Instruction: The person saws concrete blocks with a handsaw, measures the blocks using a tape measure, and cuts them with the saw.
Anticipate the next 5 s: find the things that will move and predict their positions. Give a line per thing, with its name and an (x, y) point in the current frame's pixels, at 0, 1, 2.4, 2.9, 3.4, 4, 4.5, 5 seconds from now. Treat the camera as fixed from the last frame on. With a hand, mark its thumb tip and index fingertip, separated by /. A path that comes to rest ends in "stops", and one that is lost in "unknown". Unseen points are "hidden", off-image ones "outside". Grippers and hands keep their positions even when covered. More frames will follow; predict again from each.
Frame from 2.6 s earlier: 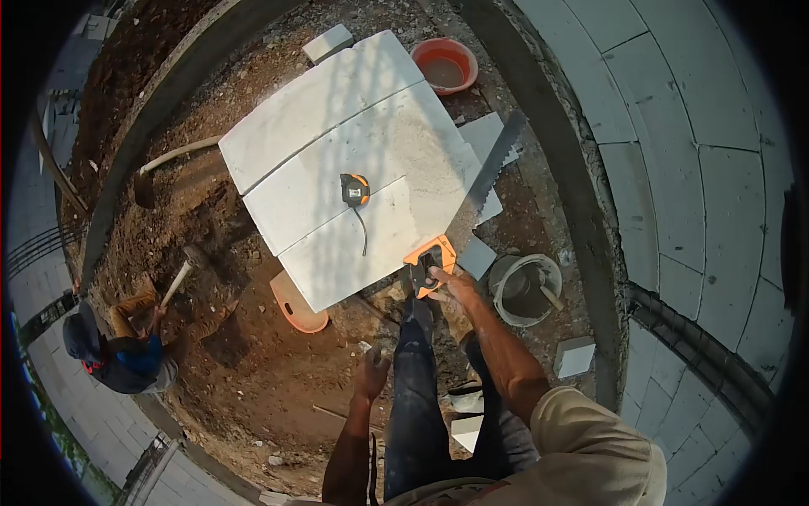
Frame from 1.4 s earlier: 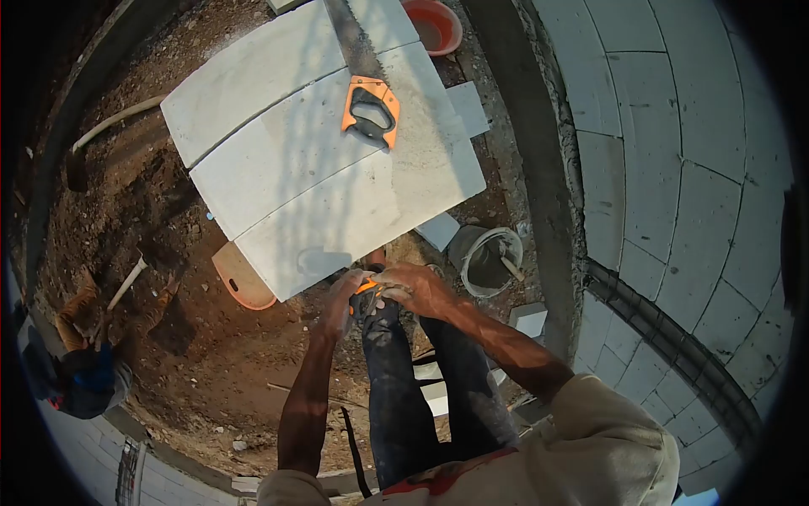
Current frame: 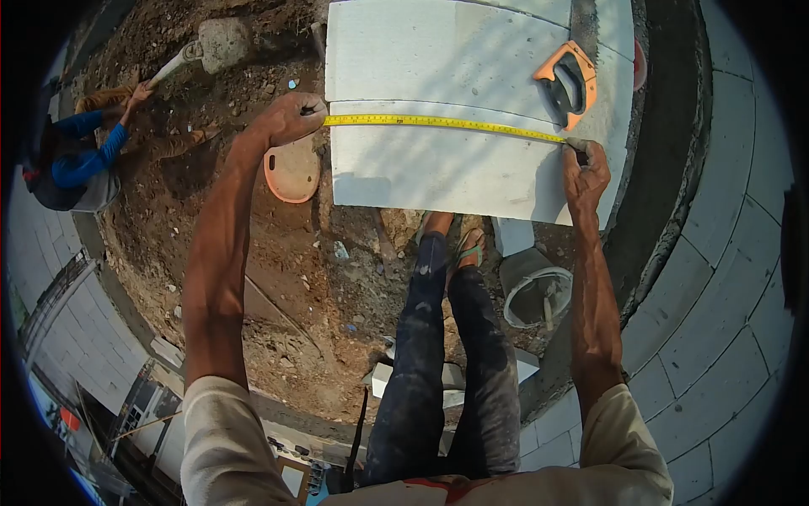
handsaw with orange handle: (582, 30) (582, 30) (582, 30) (582, 30) (576, 27) outside stops
orange and black tape measure: (311, 116) (311, 109) (321, 232) (312, 187) (289, 249) (269, 137) (307, 13) (313, 4)
left hand: (323, 119)/(317, 120) (323, 111)/(320, 111) (326, 235)/(316, 239) (315, 193)/(306, 199) (308, 251)/(304, 247) (283, 128)/(279, 133) (319, 16)/(311, 22) (325, 8)/(323, 15)
right hand: (571, 149)/(574, 143) (598, 151)/(600, 145) (571, 256)/(576, 253) (613, 195)/(619, 187) (556, 102)/(565, 82) (545, 57)/(555, 27) (597, 73)/(595, 56) (606, 66)/(607, 52)

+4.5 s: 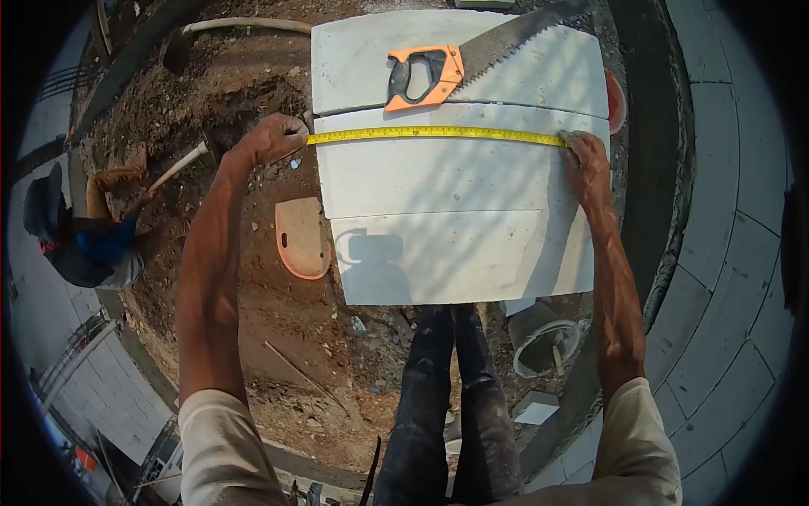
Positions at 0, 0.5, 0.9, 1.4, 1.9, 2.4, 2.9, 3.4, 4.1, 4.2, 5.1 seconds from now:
handsaw with orange handle: (483, 52) (483, 52) (483, 52) (483, 52) (483, 52) (483, 52) (484, 49) (543, 100) (623, 230) (615, 228) (654, 264)
orange and black tape measure: (295, 137) (300, 125) (299, 120) (312, 114) (316, 220) (282, 271) (295, 152) (372, 82) (359, 91) stops
white concrete block: (465, 257) (465, 257) (465, 257) (465, 257) (465, 257) (465, 257) (465, 257) (465, 257) (474, 250) (471, 246) (528, 260)
left hand: (306, 139)/(300, 144) (311, 128)/(310, 132) (310, 124)/(306, 128) (312, 119)/(301, 127) (319, 219)/(313, 226) (293, 246)/(297, 256) (314, 125)/(300, 127) (401, 88)/(381, 52) (362, 249)/(352, 247) (364, 239)/(355, 243) (446, 299)/(410, 278)
right hand: (569, 151)/(566, 135) (579, 139)/(579, 125) (578, 135)/(583, 126) (583, 124)/(586, 116) (578, 215)/(583, 213) (495, 99)/(507, 67) (419, 111)/(437, 85) (530, 200)/(544, 188) (603, 279)/(616, 272) (596, 273)/(607, 271) (649, 323)/(658, 318)

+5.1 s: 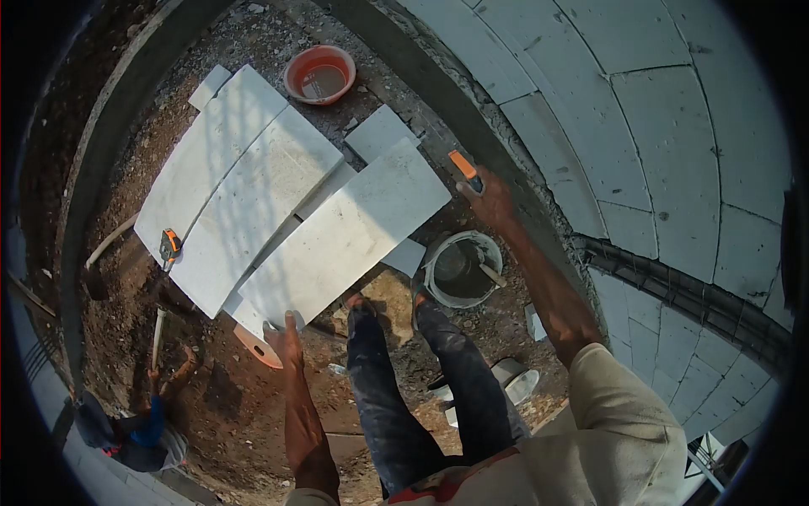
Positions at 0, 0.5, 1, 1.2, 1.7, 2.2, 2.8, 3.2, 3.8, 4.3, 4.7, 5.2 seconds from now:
handsaw with orange handle: (441, 137) (500, 233) (462, 234) (438, 214) (424, 203) (425, 204) (418, 201) (446, 237) (419, 204) (417, 204) (453, 244) (454, 241)
left hand: (288, 313)/(266, 317) (502, 420)/(479, 387) (675, 354)/(681, 319) (632, 285)/(633, 253) (573, 227)/(575, 203) (570, 205)/(571, 179) (549, 195)/(552, 164) (550, 209)/(556, 181) (545, 202)/(546, 162) (539, 202)/(537, 166) (551, 216)/(551, 181) (553, 216)/(551, 180)
right hand: (460, 188)/(473, 173) (559, 327)/(554, 307) (534, 319)/(531, 305) (514, 297)/(515, 287) (493, 268)/(500, 262) (480, 262)/(490, 261) (463, 250)/(471, 250) (490, 283)/(490, 272) (465, 260)/(466, 244) (470, 264)/(477, 247) (495, 305)/(499, 267) (499, 305)/(498, 276)

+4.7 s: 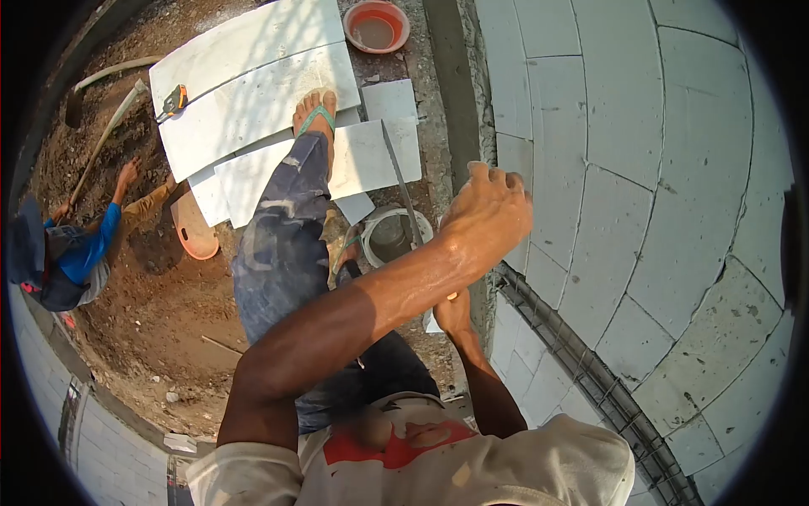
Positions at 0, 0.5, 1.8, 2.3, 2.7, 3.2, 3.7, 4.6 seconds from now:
handsaw with orange handle: (410, 211) (410, 210) (400, 176) (402, 193) (394, 156) (391, 154) (394, 160) (390, 145)
left hand: (489, 219)/(499, 200) (490, 220)/(499, 200) (491, 231)/(500, 214) (490, 234)/(497, 216) (493, 236)/(501, 219) (492, 235)/(498, 219) (487, 242)/(493, 225) (492, 237)/(493, 226)
right hand: (420, 266)/(434, 244) (423, 269)/(430, 249) (417, 258)/(429, 239) (418, 265)/(427, 247) (419, 237)/(430, 221) (417, 245)/(429, 226) (415, 256)/(428, 235) (411, 224)/(431, 206)

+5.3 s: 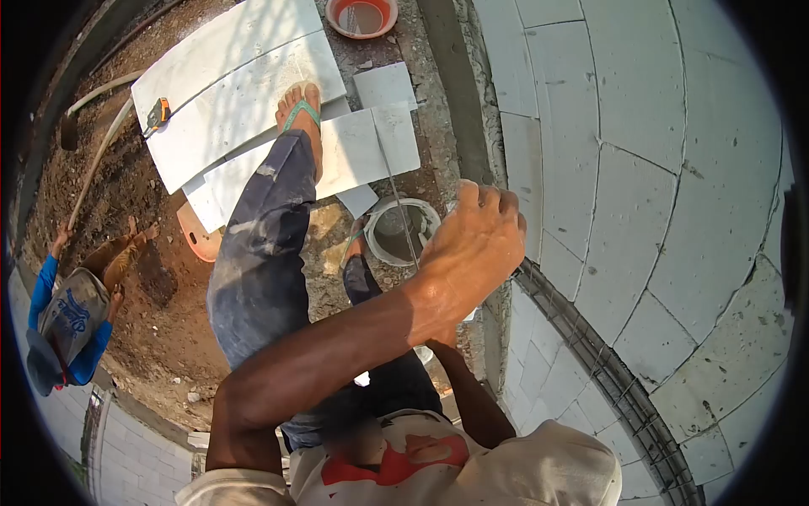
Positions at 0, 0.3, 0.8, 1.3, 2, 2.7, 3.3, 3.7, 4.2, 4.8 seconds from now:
handsaw with orange handle: (401, 209) (381, 138) (390, 160) (388, 154) (403, 208) (384, 150) (386, 155) (383, 152) (383, 156) (390, 168)
left hand: (486, 237)/(498, 216) (459, 248)/(476, 225) (465, 267)/(481, 246) (471, 247)/(487, 225) (488, 236)/(499, 216) (482, 241)/(496, 219) (474, 241)/(489, 221) (482, 242)/(492, 224) (478, 242)/(491, 220) (469, 264)/(484, 244)
right hand: (413, 289)/(427, 264) (408, 234)/(424, 216) (416, 246)/(426, 231) (413, 230)/(417, 221) (419, 279)/(428, 262) (406, 215)/(422, 200) (415, 235)/(422, 224) (415, 237)/(423, 223) (412, 244)/(418, 234) (412, 244)/(420, 231)

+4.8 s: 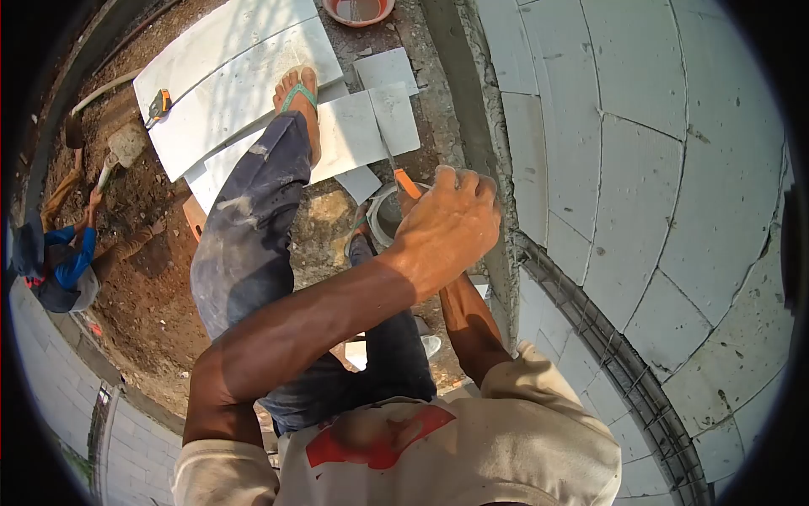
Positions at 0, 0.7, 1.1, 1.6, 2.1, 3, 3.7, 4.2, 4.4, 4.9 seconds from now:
handsaw with orange handle: (386, 144) (382, 134) (388, 167) (386, 160) (390, 183) (388, 182) (392, 195) (399, 186) (398, 168) (397, 180)
left hand: (462, 230)/(478, 208) (471, 223)/(481, 204) (491, 183)/(502, 164) (474, 159)/(485, 133) (480, 161)/(486, 139) (467, 186)/(477, 167) (475, 186)/(491, 161) (455, 184)/(465, 167) (475, 206)/(480, 188) (462, 216)/(472, 192)
right hand: (410, 221)/(418, 208) (405, 196)/(420, 179) (406, 227)/(419, 200) (414, 221)/(421, 209) (418, 230)/(421, 224) (403, 203)/(407, 197) (427, 270)/(426, 254) (430, 265)/(434, 244) (426, 230)/(428, 217) (424, 248)/(428, 235)

